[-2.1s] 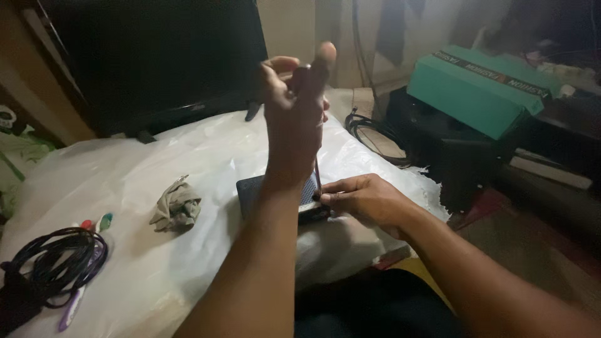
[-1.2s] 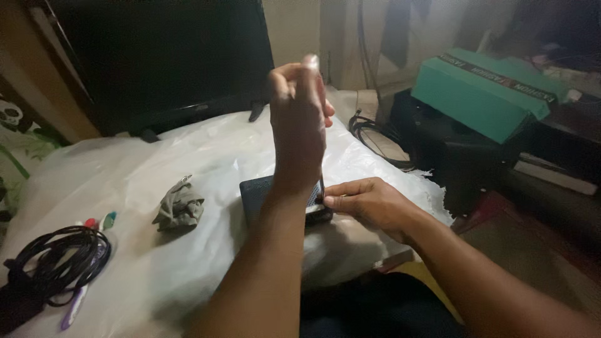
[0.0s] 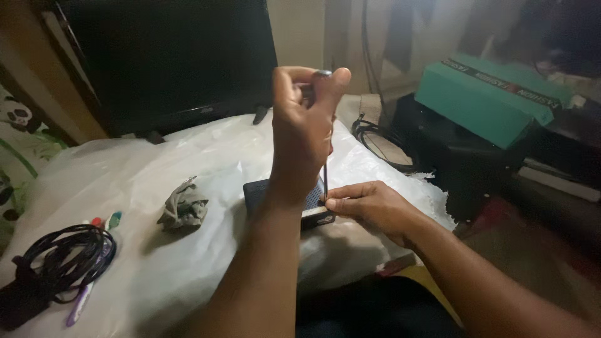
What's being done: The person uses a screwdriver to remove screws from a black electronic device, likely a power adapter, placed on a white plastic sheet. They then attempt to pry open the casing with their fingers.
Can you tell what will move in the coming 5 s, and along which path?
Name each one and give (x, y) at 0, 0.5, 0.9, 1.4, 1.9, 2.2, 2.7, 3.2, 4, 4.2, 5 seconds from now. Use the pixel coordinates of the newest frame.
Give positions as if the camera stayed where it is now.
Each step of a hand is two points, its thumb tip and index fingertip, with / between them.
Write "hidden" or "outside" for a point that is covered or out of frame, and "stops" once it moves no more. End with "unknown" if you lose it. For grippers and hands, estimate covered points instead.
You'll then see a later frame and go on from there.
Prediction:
red-handled screwdriver: (325, 139) (324, 141) (324, 140) (319, 139) (325, 138) (329, 140) (326, 139) (323, 137) (313, 138) (320, 139) (324, 139)
left hand: (340, 78)/(324, 81) (344, 75)/(322, 81) (337, 76)/(327, 75) (349, 85)/(336, 71) (345, 75)/(321, 76) (322, 68)/(337, 74) (320, 76)/(333, 76) (323, 72)/(325, 73) (329, 70)/(293, 69) (317, 74)/(323, 72) (348, 75)/(320, 73)

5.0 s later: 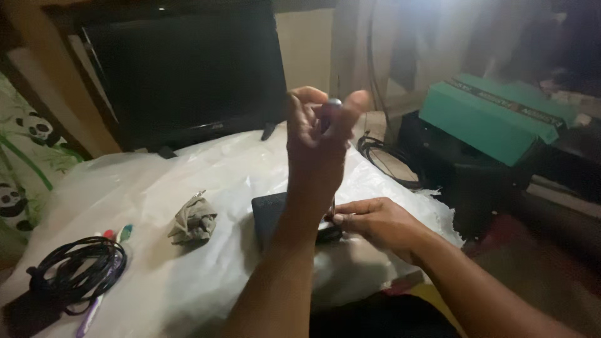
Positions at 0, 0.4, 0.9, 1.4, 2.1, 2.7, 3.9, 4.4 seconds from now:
left hand: (357, 98)/(330, 96) (330, 94)/(326, 97) (314, 98)/(336, 94) (326, 104)/(333, 91) (353, 105)/(326, 100) (332, 100)/(336, 109) (339, 96)/(351, 101) (328, 101)/(337, 103)

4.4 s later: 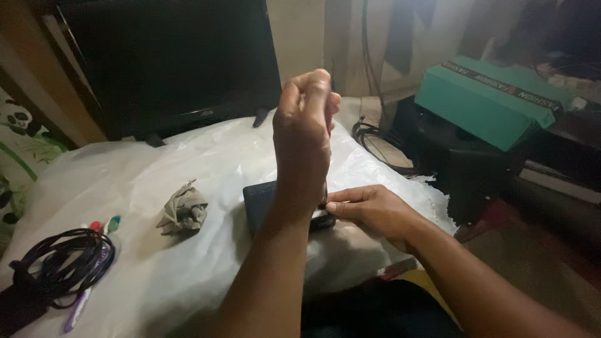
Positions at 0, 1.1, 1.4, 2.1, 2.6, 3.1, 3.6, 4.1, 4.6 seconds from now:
red-handled screwdriver: (326, 141) (320, 143) (323, 143) (319, 145) (322, 147) (310, 146) (311, 146) (314, 142) (315, 143)
left hand: (320, 81)/(329, 84) (341, 84)/(330, 57) (330, 82)/(317, 67) (334, 86)/(307, 86) (348, 97)/(328, 88) (325, 88)/(328, 71) (333, 81)/(301, 91) (317, 82)/(286, 70) (305, 82)/(297, 91)

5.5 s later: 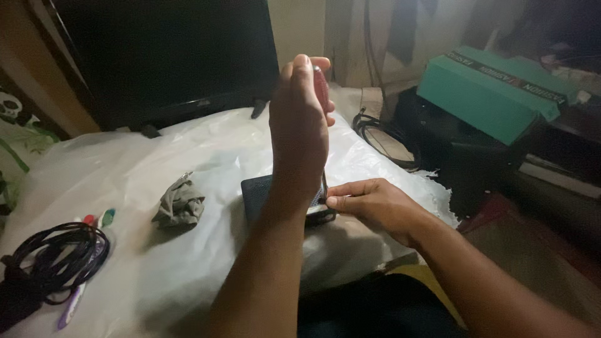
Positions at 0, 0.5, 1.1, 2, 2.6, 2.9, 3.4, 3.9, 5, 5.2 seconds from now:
left hand: (296, 62)/(325, 68) (307, 65)/(327, 73) (305, 73)/(316, 76) (333, 78)/(330, 47) (360, 76)/(334, 69) (329, 68)/(310, 64) (323, 74)/(318, 83) (318, 69)/(309, 61) (329, 82)/(331, 83) (328, 75)/(325, 58)

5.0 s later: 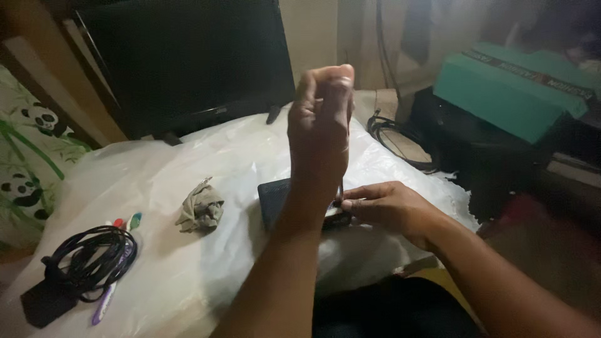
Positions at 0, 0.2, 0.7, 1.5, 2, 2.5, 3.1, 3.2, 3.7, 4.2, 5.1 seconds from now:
red-handled screwdriver: (342, 138) (341, 139) (339, 140) (331, 138) (290, 143) (294, 146) (291, 152) (289, 151) (300, 148) (307, 147) (306, 144)
left hand: (345, 84)/(347, 85) (345, 78)/(341, 61) (347, 79)/(346, 63) (325, 66)/(340, 86) (262, 65)/(290, 86) (272, 70)/(298, 92) (269, 85)/(278, 95) (268, 80)/(276, 88) (282, 79)/(293, 66) (284, 67)/(307, 78) (288, 61)/(308, 83)
right hand: (345, 202)/(338, 203) (345, 202)/(338, 207) (346, 206)/(337, 205) (346, 201)/(337, 198) (309, 214)/(325, 158) (311, 212)/(316, 168) (316, 222)/(320, 170) (318, 222)/(321, 169) (313, 211)/(324, 169) (316, 209)/(312, 191) (315, 211)/(311, 201)

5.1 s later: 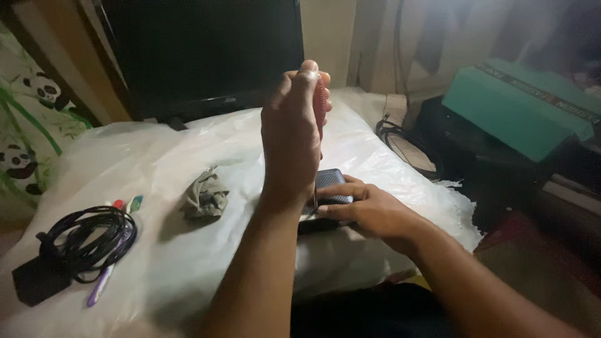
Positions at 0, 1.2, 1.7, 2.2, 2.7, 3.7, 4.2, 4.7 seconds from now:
red-handled screwdriver: (317, 143) (314, 145) (316, 145) (316, 144) (311, 144) (303, 145) (309, 146) (316, 143)
left hand: (308, 58)/(324, 81) (309, 67)/(307, 81) (305, 68)/(331, 85) (340, 77)/(320, 76) (316, 77)/(307, 85) (308, 62)/(296, 85) (307, 71)/(307, 76) (305, 72)/(322, 80)
right hand: (319, 211)/(315, 201) (318, 213)/(314, 208) (321, 215)/(318, 215) stops

